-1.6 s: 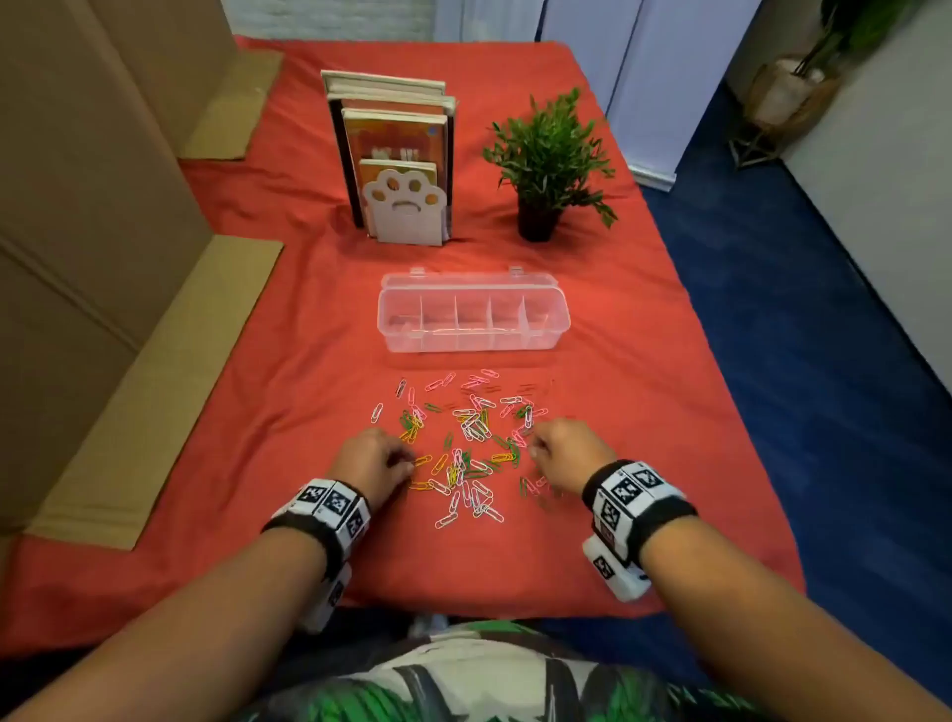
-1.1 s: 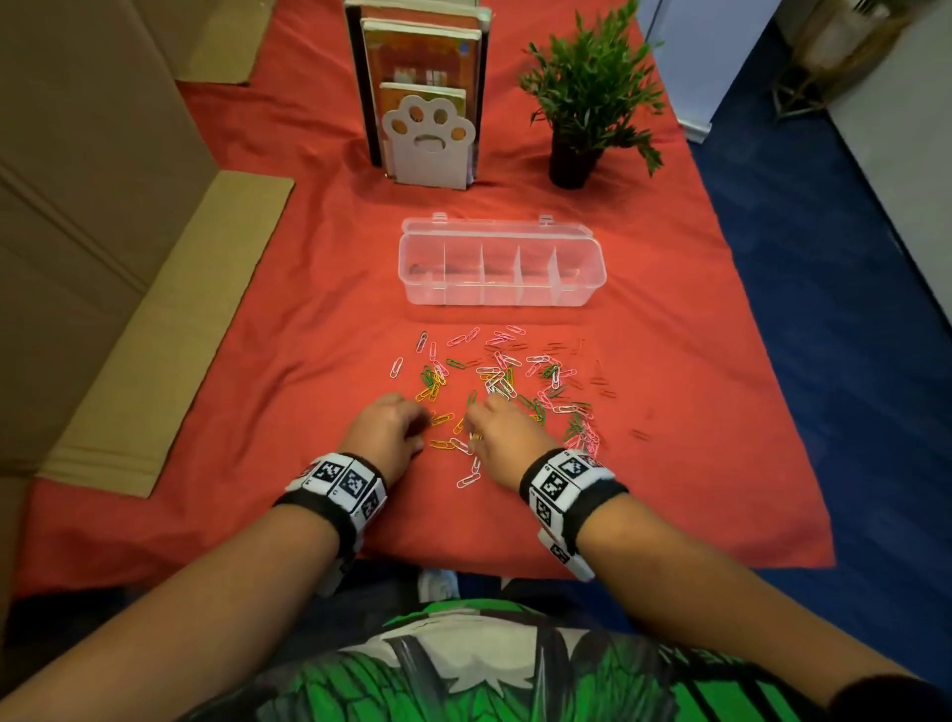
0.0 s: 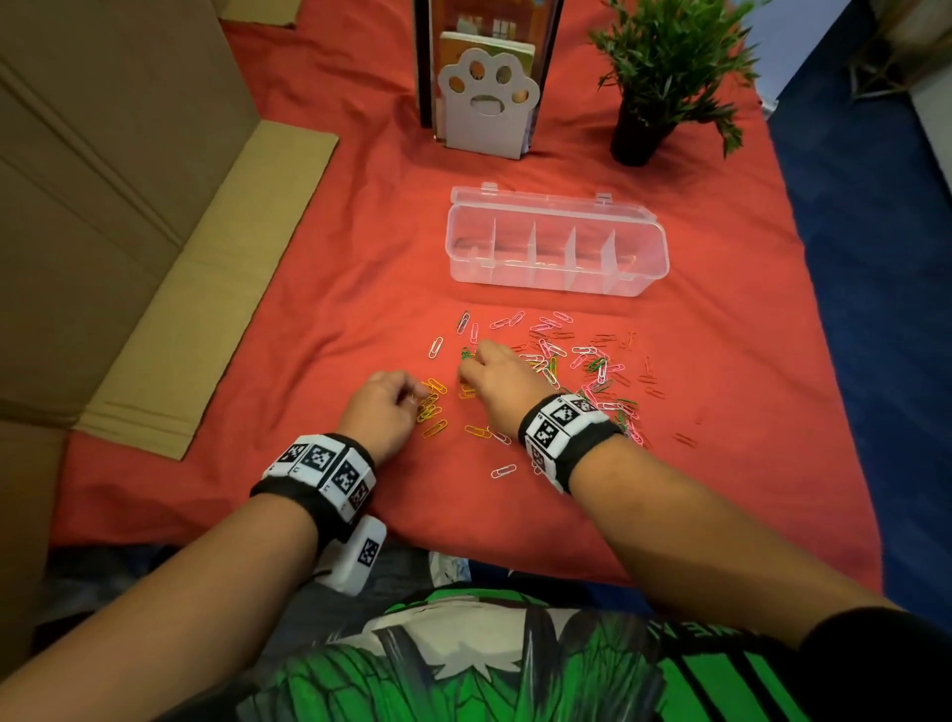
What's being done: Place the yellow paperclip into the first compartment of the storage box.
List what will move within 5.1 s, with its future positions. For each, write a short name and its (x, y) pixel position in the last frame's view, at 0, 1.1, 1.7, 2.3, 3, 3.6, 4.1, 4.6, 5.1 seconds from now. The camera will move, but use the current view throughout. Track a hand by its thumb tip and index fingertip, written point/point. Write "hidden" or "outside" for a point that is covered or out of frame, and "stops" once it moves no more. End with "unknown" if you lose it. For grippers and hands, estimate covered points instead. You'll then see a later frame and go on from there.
bunch of yellow paperclips: (430, 402) (430, 402) (430, 398) (416, 393) (422, 393) (427, 393) (405, 387) (384, 381) (414, 340)
bunch of yellow paperclips: hidden (521, 373) (541, 389) (562, 405) hidden hidden hidden hidden (568, 387)
left hand: (411, 402)/(424, 396) (411, 363)/(424, 359) (433, 404)/(425, 393) (419, 378)/(425, 373) (435, 424)/(428, 419) (431, 358)/(441, 365) (450, 387)/(440, 382) (382, 361)/(401, 359) (417, 398)/(404, 403)
right hand: (491, 390)/(467, 377) (532, 383)/(520, 374) (512, 404)/(519, 383) (545, 378)/(544, 386) (547, 388)/(544, 383) (530, 399)/(532, 410) (496, 412)/(495, 409) (481, 418)/(474, 410) (560, 364)/(549, 361)

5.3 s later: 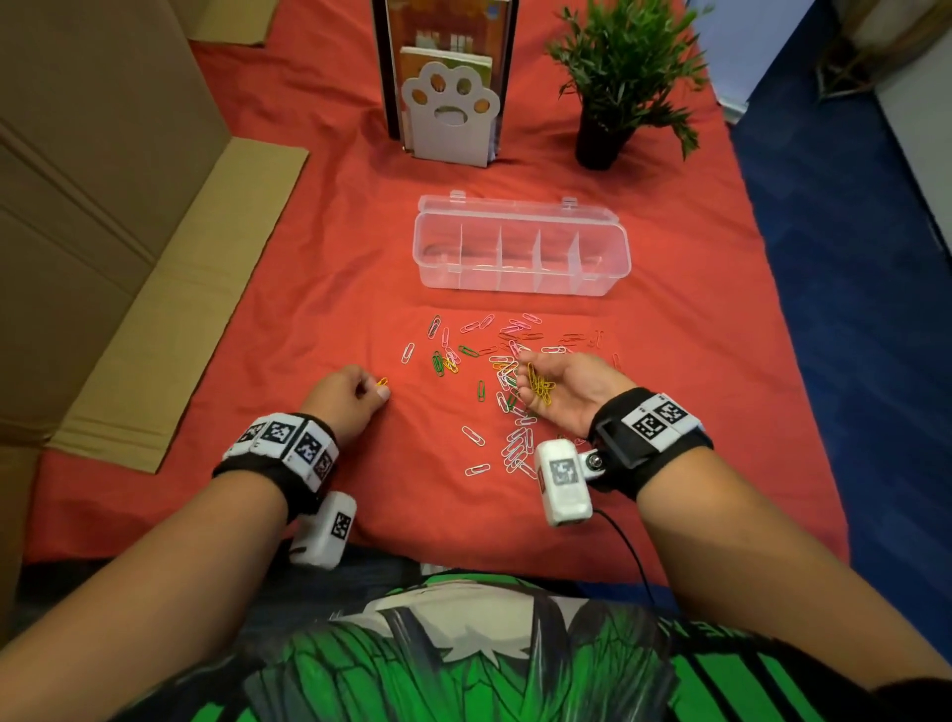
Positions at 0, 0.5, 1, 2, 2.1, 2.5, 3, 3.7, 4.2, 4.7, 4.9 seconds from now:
bunch of yellow paperclips: (393, 331) (420, 292) (442, 257) (442, 257) (442, 257) (442, 257) hidden hidden hidden hidden hidden
bunch of yellow paperclips: (540, 387) (583, 382) (581, 364) hidden hidden hidden hidden hidden hidden hidden hidden
left hand: (385, 388)/(374, 397) (427, 270)/(436, 270) (425, 226)/(432, 215) (457, 347)/(444, 334) (447, 350)/(442, 337) (422, 363)/(431, 358) (485, 368)/(492, 368) (477, 370)/(475, 366) (460, 373)/(456, 375) (458, 382)/(451, 378) (450, 379)/(438, 378)
right hand: (532, 366)/(520, 358) (567, 355)/(560, 349) (580, 367)/(561, 344) (562, 388)/(547, 392) (546, 411)/(528, 408) (539, 365)/(542, 372) (551, 366)/(538, 364) (539, 425)/(528, 424) (544, 410)/(529, 411) (538, 422)/(527, 404) (535, 419)/(528, 409)

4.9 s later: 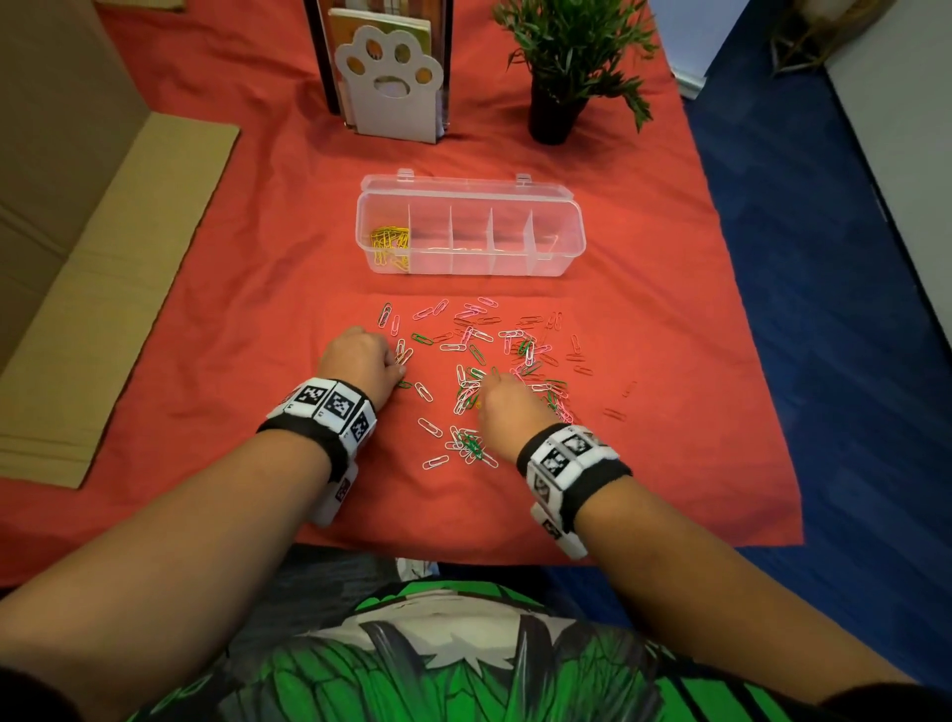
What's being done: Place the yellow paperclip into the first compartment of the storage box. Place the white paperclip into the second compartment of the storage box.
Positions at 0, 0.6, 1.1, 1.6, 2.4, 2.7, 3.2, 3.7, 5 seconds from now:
small bunch of yellow paperclips: hidden (508, 370) (497, 344) (469, 326) hidden hidden hidden hidden hidden
small bunch of yellow paperclips: hidden hidden (374, 373) (393, 350) (409, 353) (379, 228) hidden hidden hidden
left hand: (402, 368)/(391, 369) (381, 352)/(372, 355) (385, 345)/(389, 330) (414, 359)/(418, 344) (410, 333)/(433, 333) (382, 199)/(383, 200) (434, 414)/(440, 402) (427, 418)/(441, 412) (370, 384)/(361, 377)
right hand: (493, 406)/(486, 395) (506, 353)/(487, 351) (492, 351)/(474, 327) (438, 332)/(440, 337) (477, 312)/(455, 297) (511, 347)/(493, 337) (492, 437)/(499, 429) (510, 431)/(496, 422) (487, 365)/(498, 350)

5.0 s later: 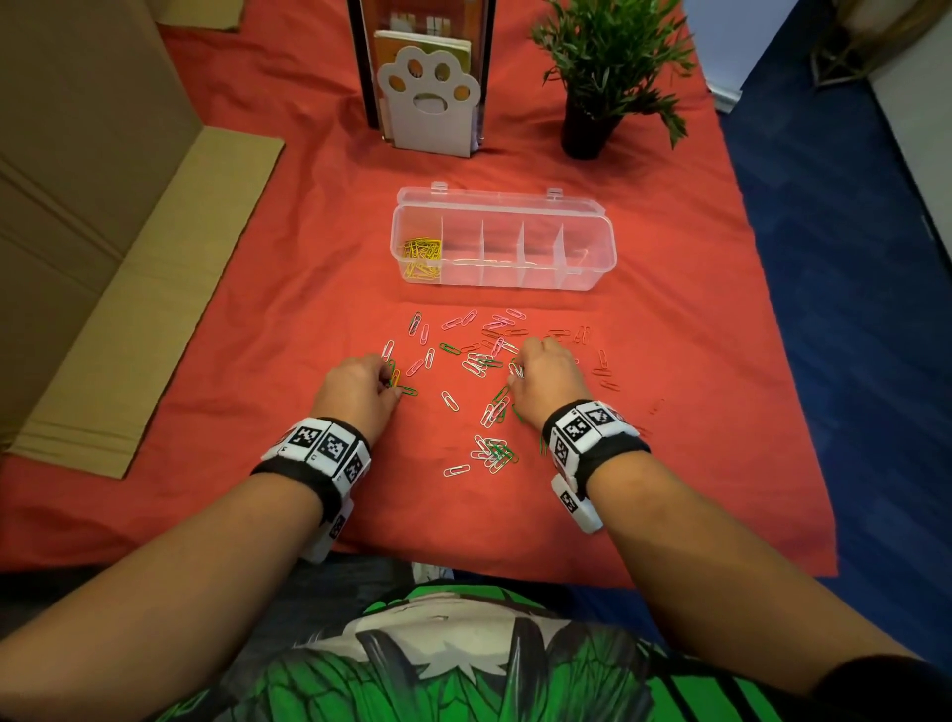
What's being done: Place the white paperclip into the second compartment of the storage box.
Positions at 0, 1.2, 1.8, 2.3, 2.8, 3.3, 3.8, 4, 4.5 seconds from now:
yellow paperclip: (394, 378) (385, 369) (433, 407) (433, 407) (433, 407) hidden hidden hidden (425, 409)
bunch of white paperclips: hidden hidden hidden (392, 341) (404, 395) hidden hidden hidden (410, 394)
left hand: (398, 391)/(390, 384) (378, 368)/(377, 374) (374, 347)/(380, 342) (391, 347)/(408, 344) (421, 370)/(437, 377) (442, 408)/(437, 395) (444, 401)/(442, 394) (449, 401)/(442, 393) (408, 386)/(425, 379)
right hand: (513, 377)/(524, 362) (553, 363)/(546, 370) (532, 357)/(526, 357) (528, 356)/(518, 353) (515, 360)/(517, 366) (518, 363)/(522, 364) (523, 362)/(515, 355) (501, 404)/(484, 396) (538, 386)/(525, 386)

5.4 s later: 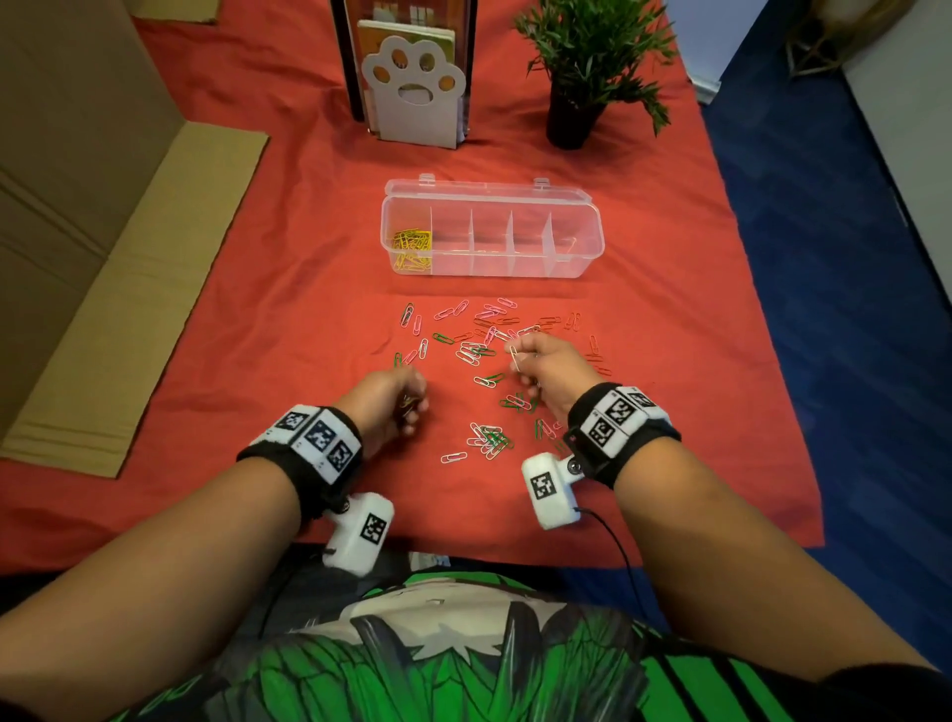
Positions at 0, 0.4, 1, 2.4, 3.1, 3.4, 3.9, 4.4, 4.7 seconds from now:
bunch of white paperclips: (406, 408) (411, 410) (417, 412) (399, 380) (440, 221) (453, 248) (453, 248) (453, 248) hidden
bunch of white paperclips: (516, 357) hidden hidden hidden hidden (490, 208) (452, 250) (452, 250) hidden
left hand: (421, 388)/(423, 395) (464, 448)/(449, 449) (441, 389)/(438, 392) (403, 349)/(414, 339) (437, 165)/(442, 188) (418, 198)/(422, 193) (446, 389)/(448, 381) (492, 426)/(491, 423) (443, 403)/(446, 397)
right hand: (517, 362)/(508, 352) (496, 380)/(486, 382) (501, 359)/(503, 354) (451, 299)/(453, 305) (520, 249)/(506, 223) (486, 217)/(467, 202) (505, 302)/(489, 307) (565, 398)/(557, 395) (537, 347)/(521, 338)

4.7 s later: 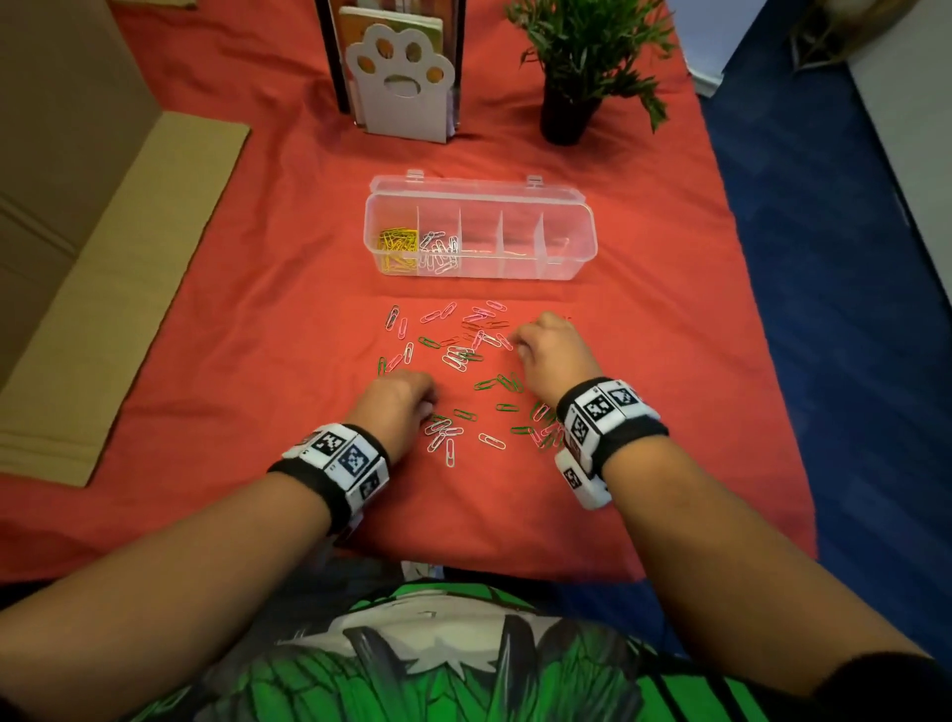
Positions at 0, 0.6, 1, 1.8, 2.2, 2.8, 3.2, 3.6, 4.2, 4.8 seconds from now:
white paperclip: hidden hidden hidden (414, 359) (414, 359) (397, 362) (387, 363) (392, 358) (384, 348) hidden
small bunch of white paperclips: hidden hidden (455, 358) (455, 358) (455, 358) (455, 358) (470, 352) (486, 346) hidden hidden
left hand: (428, 410)/(431, 403) (429, 419)/(429, 412) (405, 358)/(406, 354) (404, 363)/(409, 355) (362, 358)/(376, 352) (391, 366)/(394, 361) (392, 375)/(376, 364) (390, 362)/(383, 356) (377, 356)/(396, 344) (407, 389)/(393, 387)
right hand: (526, 352)/(510, 343) (528, 334)/(520, 327) (500, 329)/(499, 334) (496, 330)/(486, 328) (481, 345)/(461, 346) (484, 343)/(482, 350) (467, 349)/(460, 338) (486, 345)/(475, 334) (479, 360)/(466, 361) (474, 380)/(472, 359)

